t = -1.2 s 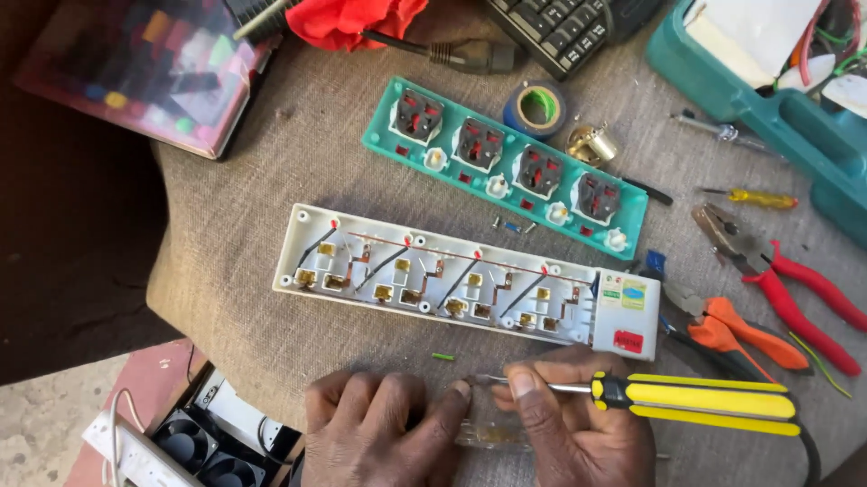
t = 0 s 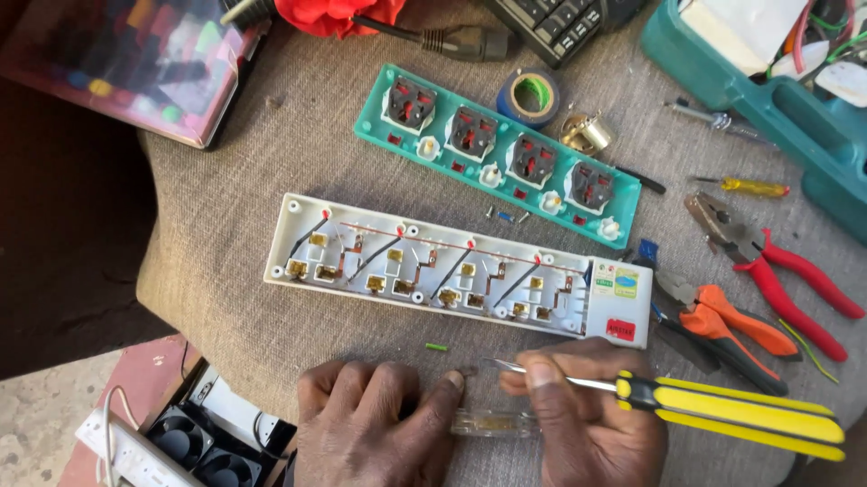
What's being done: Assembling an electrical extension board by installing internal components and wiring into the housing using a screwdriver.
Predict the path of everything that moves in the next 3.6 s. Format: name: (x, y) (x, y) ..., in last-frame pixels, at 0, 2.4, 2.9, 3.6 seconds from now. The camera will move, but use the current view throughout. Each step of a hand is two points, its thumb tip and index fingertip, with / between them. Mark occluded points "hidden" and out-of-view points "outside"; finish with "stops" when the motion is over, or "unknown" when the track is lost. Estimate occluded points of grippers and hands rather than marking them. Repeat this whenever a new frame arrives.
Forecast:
yellow and black screwdriver: (684, 400) hidden (458, 383) (461, 400)
left hand: (444, 399)/(461, 372) (467, 441)/(484, 419) (450, 412)/(453, 418) (490, 447)/(483, 457)

